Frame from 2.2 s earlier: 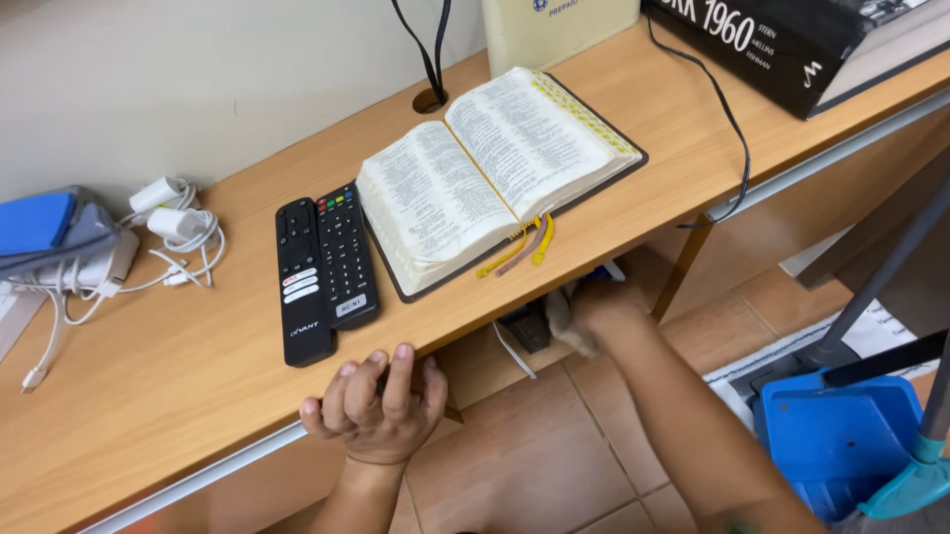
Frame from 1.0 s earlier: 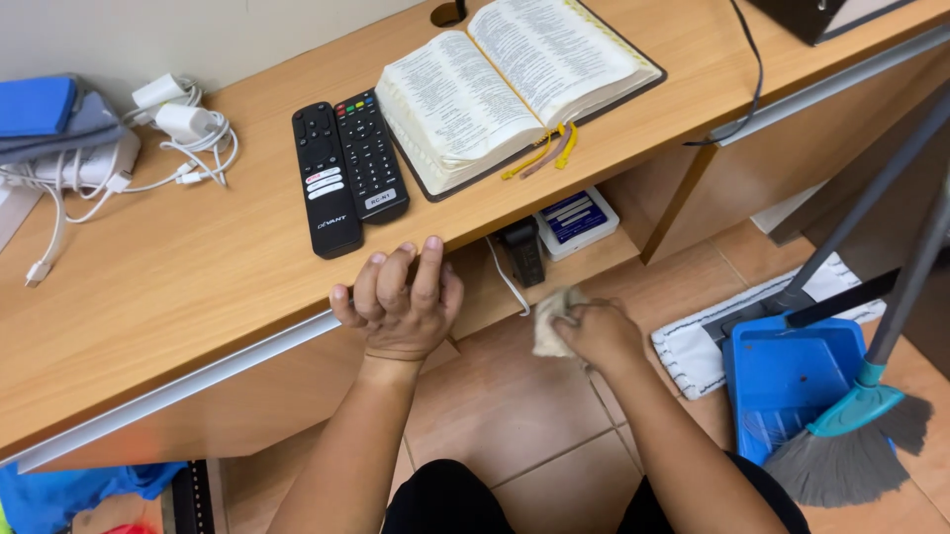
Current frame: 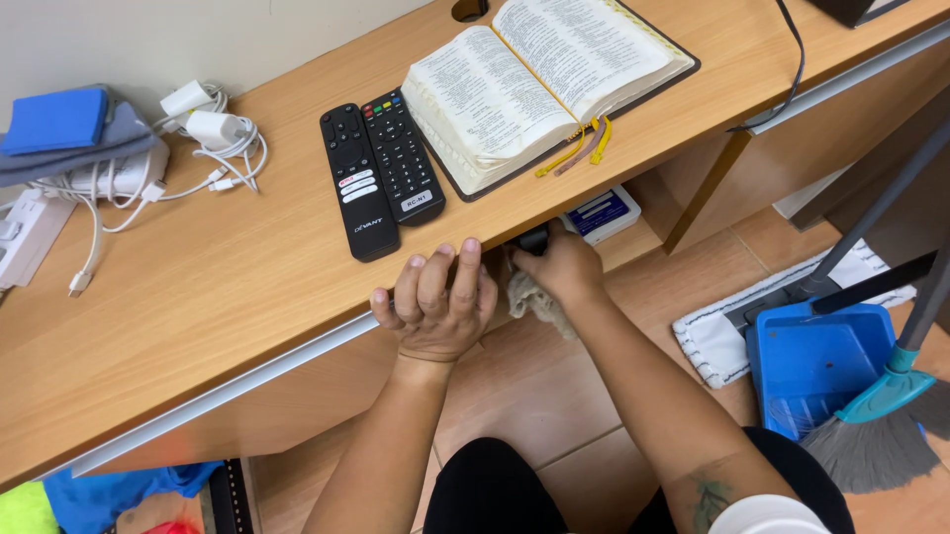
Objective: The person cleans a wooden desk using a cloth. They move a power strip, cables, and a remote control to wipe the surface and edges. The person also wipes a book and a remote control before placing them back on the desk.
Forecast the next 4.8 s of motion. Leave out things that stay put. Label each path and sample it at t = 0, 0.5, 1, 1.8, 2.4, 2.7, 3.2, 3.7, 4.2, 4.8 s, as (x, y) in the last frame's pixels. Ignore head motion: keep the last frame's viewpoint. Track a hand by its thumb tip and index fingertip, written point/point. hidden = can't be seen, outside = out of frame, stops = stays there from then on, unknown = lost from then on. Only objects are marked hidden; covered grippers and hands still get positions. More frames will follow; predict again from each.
beige cleaning cloth: (534, 301) (555, 308) (590, 301) (570, 295) (646, 339) (783, 334) (851, 113) outside outside outside
small black box device: (531, 240) (543, 243) (566, 230) (564, 226) (580, 256) hidden hidden hidden hidden hidden
left hand: (471, 260)/(473, 243) (477, 257)/(479, 239) (468, 266)/(465, 241) (468, 274)/(465, 239) (481, 272)/(469, 245) (715, 248)/(750, 198) (784, 144)/(800, 78) (782, 130)/(783, 75) (783, 127)/(787, 64) (780, 127)/(778, 64)
right hand: (511, 257)/(548, 225) (529, 259)/(562, 230) (562, 263)/(583, 223) (542, 260)/(564, 222) (676, 299)/(678, 287) (839, 331)/(819, 310) (791, 167)/(824, 128) (930, 53)/outside (936, 53)/outside outside

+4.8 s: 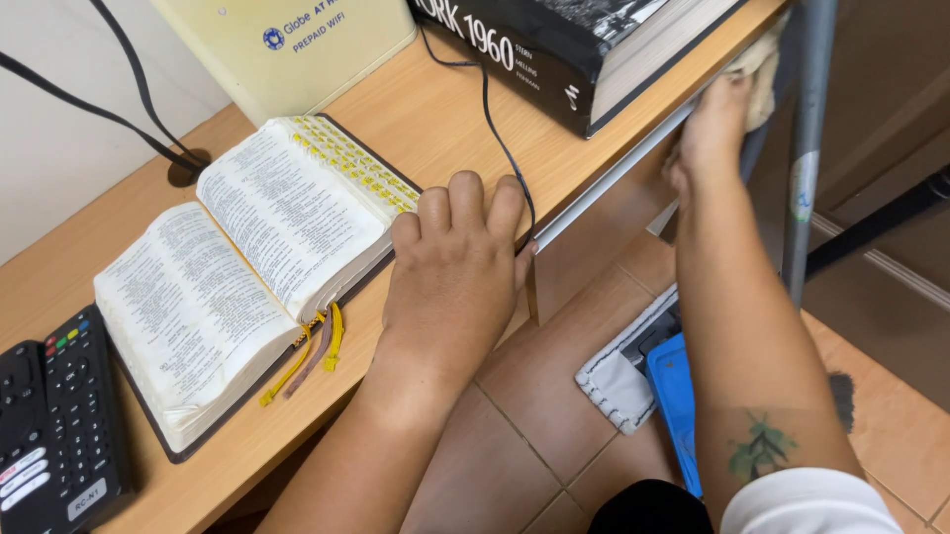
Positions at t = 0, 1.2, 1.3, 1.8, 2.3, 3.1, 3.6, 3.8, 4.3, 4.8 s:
beige cleaning cloth: (754, 71) (633, 276) (585, 309) (632, 270) (596, 257) (541, 313) (651, 343) (682, 350) (571, 307) (651, 207)
wooden cabinet door with silver trim: (609, 223) (609, 223) (609, 223) (609, 223) (609, 223) (674, 201) (671, 240) (675, 239) (603, 250) (566, 469)
left hand: (531, 252)/(501, 189) (542, 256)/(516, 197) (545, 258)/(519, 201) (543, 258)/(516, 202) (543, 259)/(513, 206) (502, 263)/(501, 219) (485, 239)/(493, 203) (486, 240)/(493, 206) (485, 245)/(490, 213) (490, 266)/(498, 231)
right hand: (722, 59)/(721, 38) (604, 249)/(600, 233) (559, 293)/(569, 269) (631, 241)/(590, 228) (590, 259)/(572, 233) (568, 239)/(560, 235) (665, 253)/(648, 255) (695, 263)/(685, 267) (595, 229)/(577, 230) (626, 228)/(640, 197)

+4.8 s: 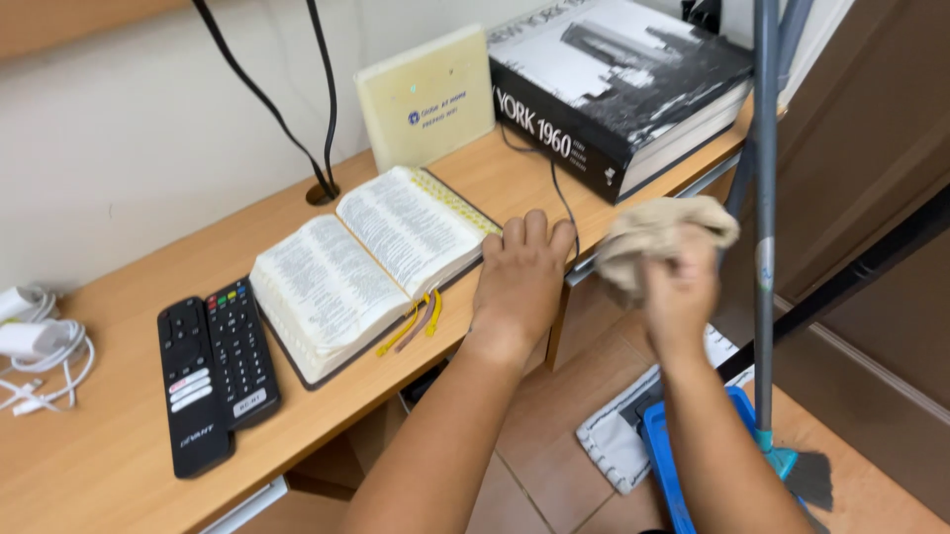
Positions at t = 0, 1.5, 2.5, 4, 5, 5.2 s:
beige cleaning cloth: (658, 237) (685, 100) (691, 79) (175, 488) (221, 446) (212, 452)
black Devant remote with white buttons: (192, 386) (192, 386) (192, 386) (164, 333) (360, 365) (368, 389)
left hand: (550, 263)/(558, 239) (589, 285)/(576, 252) (596, 288)/(577, 257) (19, 443)/(22, 414) (149, 355)/(161, 329) (144, 359)/(156, 331)
right hand: (641, 252)/(650, 231) (685, 143)/(696, 112) (642, 127)/(639, 83) (189, 412)/(161, 370) (334, 381)/(349, 347) (355, 363)/(347, 353)

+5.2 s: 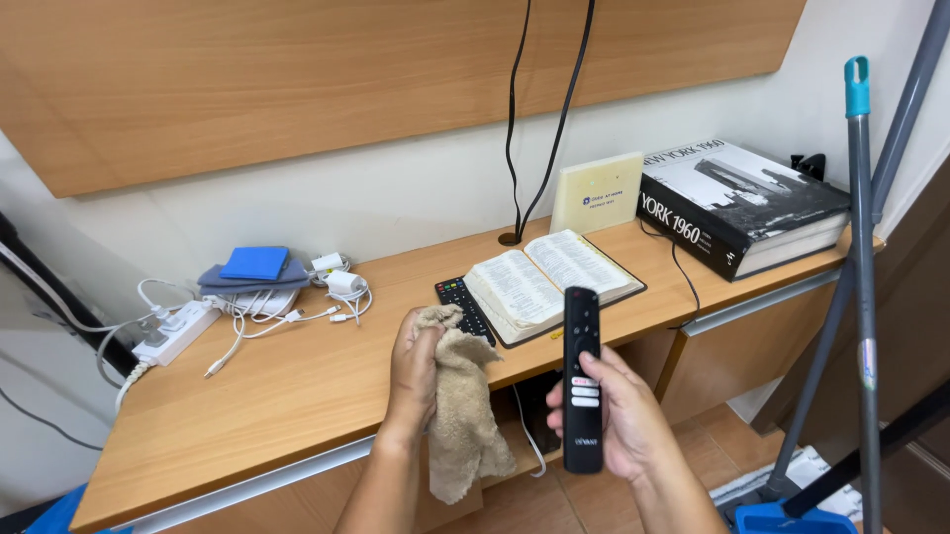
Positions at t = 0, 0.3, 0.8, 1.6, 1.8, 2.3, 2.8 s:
beige cleaning cloth: (460, 400) (462, 402) (462, 398) (463, 396) (458, 393) (440, 381) (439, 376)
black Devant remote with white buttons: (582, 380) (564, 400) (555, 404) (559, 375) (500, 339) (410, 284) (426, 291)
left hand: (439, 326)/(448, 311) (441, 326)/(451, 313) (445, 323)/(454, 313) (438, 322)/(448, 310) (412, 321)/(424, 307) (361, 326)/(384, 319) (375, 318)/(398, 310)
right hand: (586, 355)/(572, 351) (567, 364)/(553, 386) (557, 370)/(543, 389) (553, 343)/(545, 340) (479, 347)/(495, 291) (409, 315)/(420, 280) (417, 319)/(432, 283)

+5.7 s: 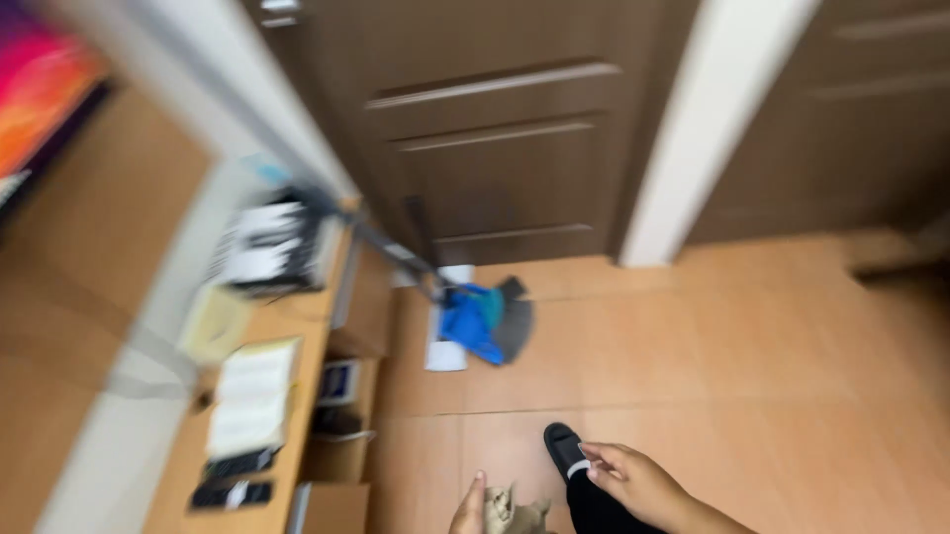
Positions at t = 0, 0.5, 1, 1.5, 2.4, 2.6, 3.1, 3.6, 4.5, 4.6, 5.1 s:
beige cleaning cloth: (514, 513) (653, 522) outside outside outside outside outside outside outside outside outside
left hand: (478, 499)/(502, 507) (664, 495)/(664, 499) outside outside outside unknown
right hand: (591, 469)/(579, 447) outside outside outside outside outside outside outside outside outside outside

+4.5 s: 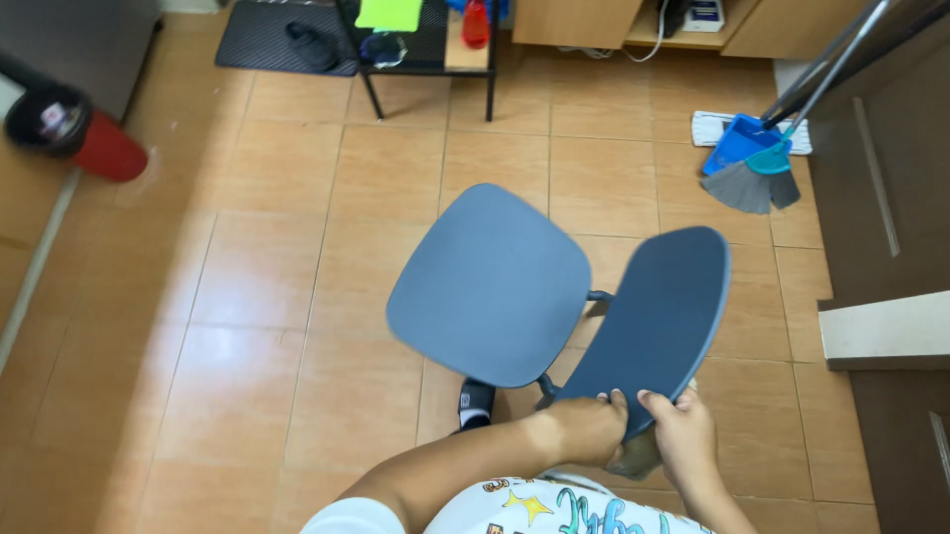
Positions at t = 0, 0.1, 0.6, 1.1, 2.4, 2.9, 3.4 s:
beige cleaning cloth: (638, 455) (634, 424) (652, 212) (696, 164) hidden hidden outside
blue plastic chair: (557, 304) (586, 273) (669, 108) (702, 39) outside stops
left hand: (611, 444)/(615, 393) (613, 409)/(626, 367) (640, 178)/(651, 181) (675, 136)/(698, 123) outside outside outside
right hand: (647, 394)/(651, 394) (658, 367)/(668, 358) (694, 167)/(699, 169) (724, 132)/(726, 136) unknown

